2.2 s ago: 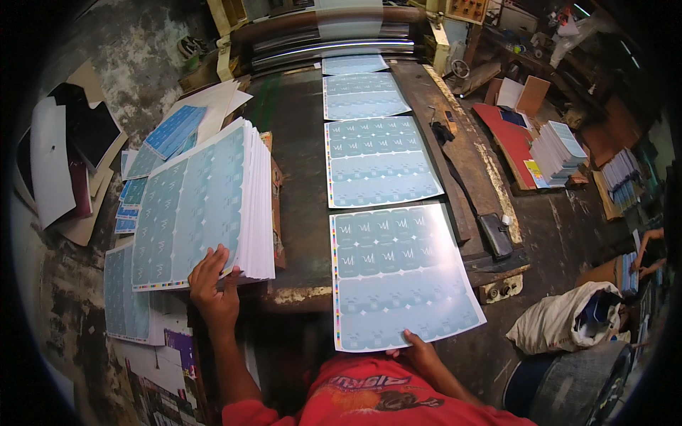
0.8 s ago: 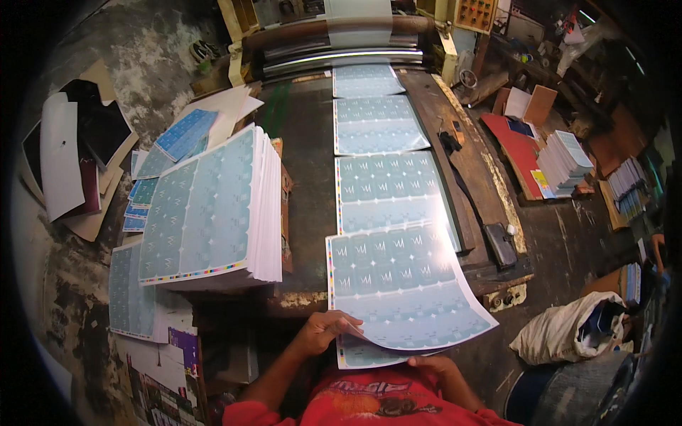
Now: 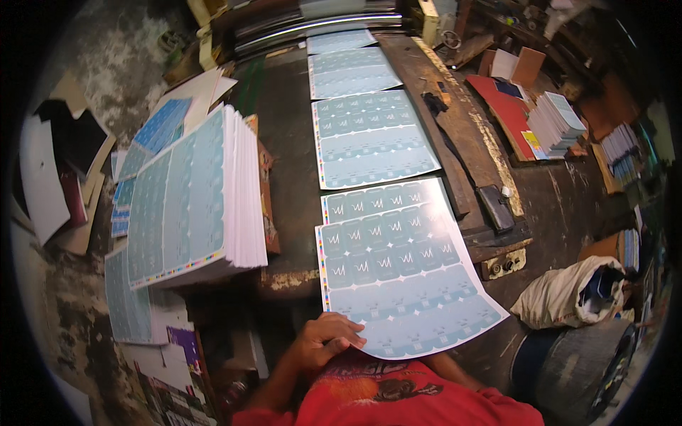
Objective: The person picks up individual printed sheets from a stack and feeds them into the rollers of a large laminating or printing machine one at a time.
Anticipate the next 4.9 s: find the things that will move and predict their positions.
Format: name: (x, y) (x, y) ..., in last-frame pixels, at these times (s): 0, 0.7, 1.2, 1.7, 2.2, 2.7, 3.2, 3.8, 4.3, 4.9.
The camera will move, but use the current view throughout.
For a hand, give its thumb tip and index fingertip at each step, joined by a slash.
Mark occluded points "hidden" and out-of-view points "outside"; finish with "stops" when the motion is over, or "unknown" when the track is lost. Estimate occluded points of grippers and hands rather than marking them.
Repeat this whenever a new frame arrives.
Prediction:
teal printed sheet: (384, 208) (378, 171) (370, 150) stops
teal printed sheet: (400, 282) (388, 248) (390, 232) (395, 259) (391, 264) (385, 233) (384, 198) (349, 63) stops
teal printed sheet: (178, 204) (178, 204) (178, 204) (178, 204) (178, 204) (178, 204) (178, 204) (174, 229) (300, 211) (391, 236)
left hand: (348, 342)/(358, 345) (299, 298)/(310, 289) (311, 284)/(322, 292) (290, 322)/(292, 328) (298, 291)/(289, 296) (304, 295)/(294, 298) (327, 362)/(329, 329) (209, 280)/(209, 268) (308, 341)/(299, 314) (233, 279)/(220, 262)
right hand: (395, 327)/(388, 324) (370, 303)/(362, 305) (377, 311)/(365, 296) (396, 318)/(384, 322) (407, 325)/(393, 330) (405, 284)/(387, 290) (403, 258)/(395, 256) (401, 309)/(406, 297) (389, 261)/(367, 257) (411, 284)/(394, 292)

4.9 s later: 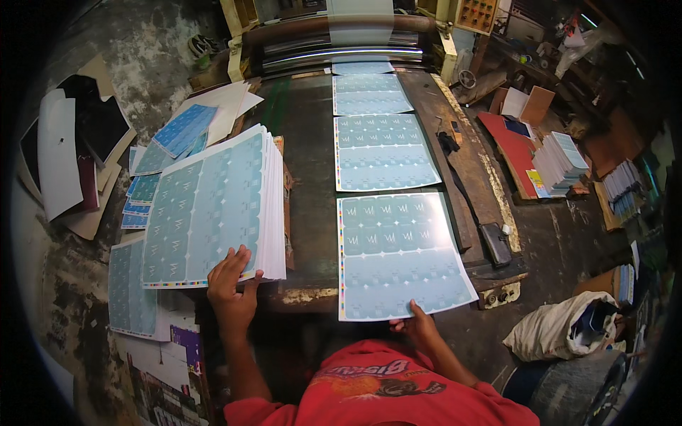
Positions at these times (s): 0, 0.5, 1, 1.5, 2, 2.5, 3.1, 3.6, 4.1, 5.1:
teal printed sheet: (400, 256) (397, 221) (391, 161) stops
teal printed sheet: (202, 213) (191, 220) (368, 244) (395, 275) (413, 263) (432, 238) (394, 116) stops
teal printed sheet: hidden hidden (196, 213) (206, 209) (214, 199) (257, 185) (383, 220) (397, 258) (395, 251) (405, 203)
teal printed sheet: hidden hidden hidden hidden hidden hidden hidden (380, 340) (384, 338) (400, 304)
left hand: (257, 271)/(248, 253) (257, 271)/(258, 265) (310, 298)/(288, 269) (248, 248)/(247, 250) (246, 259)/(248, 249) (240, 252)/(242, 243) (333, 324)/(343, 319) (348, 316)/(348, 323) (356, 316)/(355, 312) (359, 247)/(357, 242)
right hand: (413, 301)/(397, 307) (421, 278)/(404, 279) (409, 277)/(400, 275) (415, 324)/(407, 327) (413, 310)/(402, 314) (403, 277)/(394, 277) (418, 254)/(389, 251) (418, 331)/(410, 315) (408, 333)/(408, 326) (402, 338)/(404, 331)

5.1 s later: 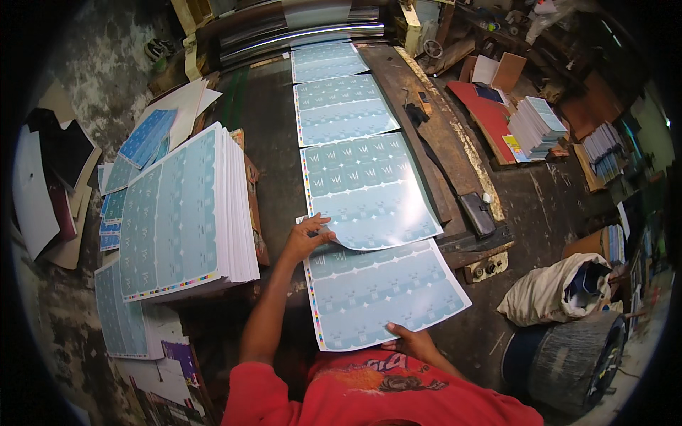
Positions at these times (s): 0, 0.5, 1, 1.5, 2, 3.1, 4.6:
teal printed sheet: (368, 192) (304, 50) stops
teal printed sheet: hidden hidden hidden (352, 191) (358, 169) (285, 85) (285, 85)
teal printed sheet: (384, 290) (384, 280) (377, 262) (377, 255) (376, 235) (383, 269) (296, 134)
left hand: (333, 237)/(330, 231) (351, 265)/(340, 232) (377, 334)/(387, 314) (386, 318)/(390, 299) (381, 297)/(385, 280) outside (211, 259)/(214, 253)
right hand: (390, 326)/(391, 317) (393, 328)/(395, 318) (395, 331)/(389, 318) (397, 278)/(383, 277) (403, 270)/(387, 267) (397, 317)/(383, 324) outside

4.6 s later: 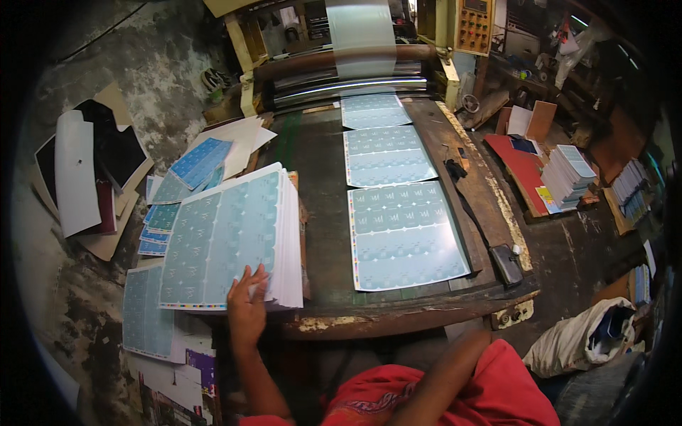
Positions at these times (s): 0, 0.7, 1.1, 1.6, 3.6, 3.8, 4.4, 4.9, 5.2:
teal printed sheet: (221, 240) (367, 251) (412, 294) (409, 259) (357, 131) stops
teal printed sheet: hidden (221, 243) (221, 243) (221, 243) (401, 268) (397, 262) (381, 206) stops
teal printed sheet: hidden hidden hidden hidden (219, 244) (212, 243) (404, 287) (417, 313) (412, 297)
left hand: (264, 282)/(267, 278) (362, 360)/(361, 334) (294, 309)/(264, 264) (264, 282)/(265, 275) (260, 280)/(260, 278) (228, 277)/(244, 277) (297, 310)/(278, 287) (277, 302)/(260, 280) (275, 300)/(260, 281)
right hand: outside (404, 297)/(395, 299) (416, 340)/(405, 346) (432, 300)/(410, 310) (443, 322)/(426, 323) (447, 317)/(434, 314) (433, 329)/(423, 331) (432, 362)/(419, 367) (436, 345)/(417, 353)

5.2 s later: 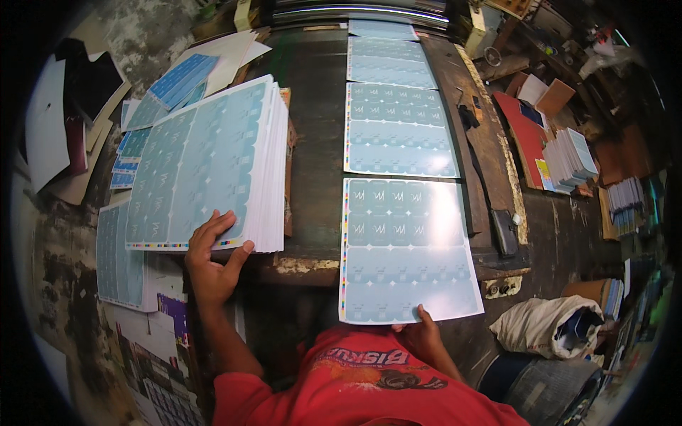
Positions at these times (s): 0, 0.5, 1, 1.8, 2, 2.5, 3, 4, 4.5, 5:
teal printed sheet: (407, 250) (396, 213) (258, 172) (258, 172) (377, 136) (378, 20) stops
teal printed sheet: (197, 170) (188, 174) (171, 172) (170, 182) (175, 179) (333, 162) (412, 210) (316, 39) stops
teal printed sheet: hidden hidden hidden hidden hidden (178, 189) (195, 164) (304, 161) (408, 232) (405, 208)
left hand: (250, 244)/(233, 220) (209, 221)/(219, 219) (200, 226)/(213, 214) (259, 235)/(252, 223) (221, 227)/(227, 218) (322, 296)/(307, 254) (246, 238)/(240, 223) (270, 262)/(277, 263) (264, 241)/(244, 211) (249, 235)/(244, 216)
right hand: (422, 304)/(400, 309) (428, 277)/(412, 275) (299, 108)/(283, 110) (331, 133)/(338, 114) (397, 174)/(402, 160) (389, 224)/(370, 230) (396, 264)/(380, 269) (406, 230)/(383, 219) (400, 280)/(390, 283) (419, 258)/(398, 266)

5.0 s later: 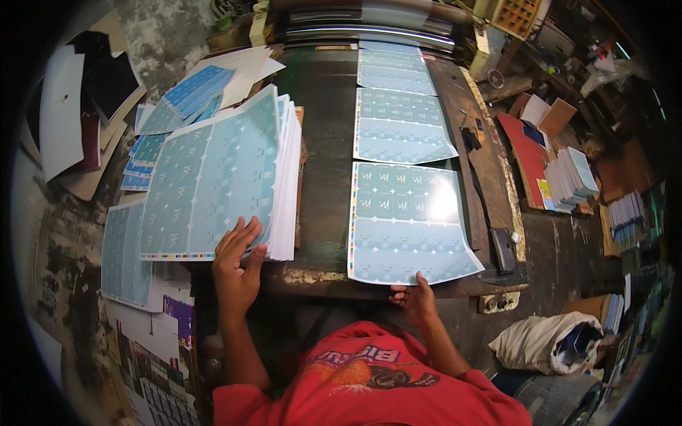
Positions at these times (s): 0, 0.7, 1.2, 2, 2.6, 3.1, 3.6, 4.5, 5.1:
teal printed sheet: (408, 224) (313, 142) stops
teal printed sheet: (208, 183) (273, 179) (399, 238) (394, 234) (290, 271) stops
teal printed sheet: hidden (212, 184) (212, 184) (212, 184) (212, 184) (212, 184) (210, 181) (407, 234) (406, 186)
left hand: (264, 243)/(259, 226) (293, 272)/(299, 267) (296, 266)/(272, 227) (265, 234)/(258, 219) (274, 239)/(265, 228) (277, 238)/(268, 228) (243, 235)/(249, 224) (272, 252)/(259, 230) (242, 241)/(246, 231)
right hand: (419, 274)/(399, 281) (422, 264)/(405, 253) (405, 288)/(393, 291) (425, 287)/(405, 290) (354, 335)/(341, 337) (287, 395)/(303, 399) (332, 376)/(323, 372) (409, 286)/(391, 294) (415, 230)/(401, 232)

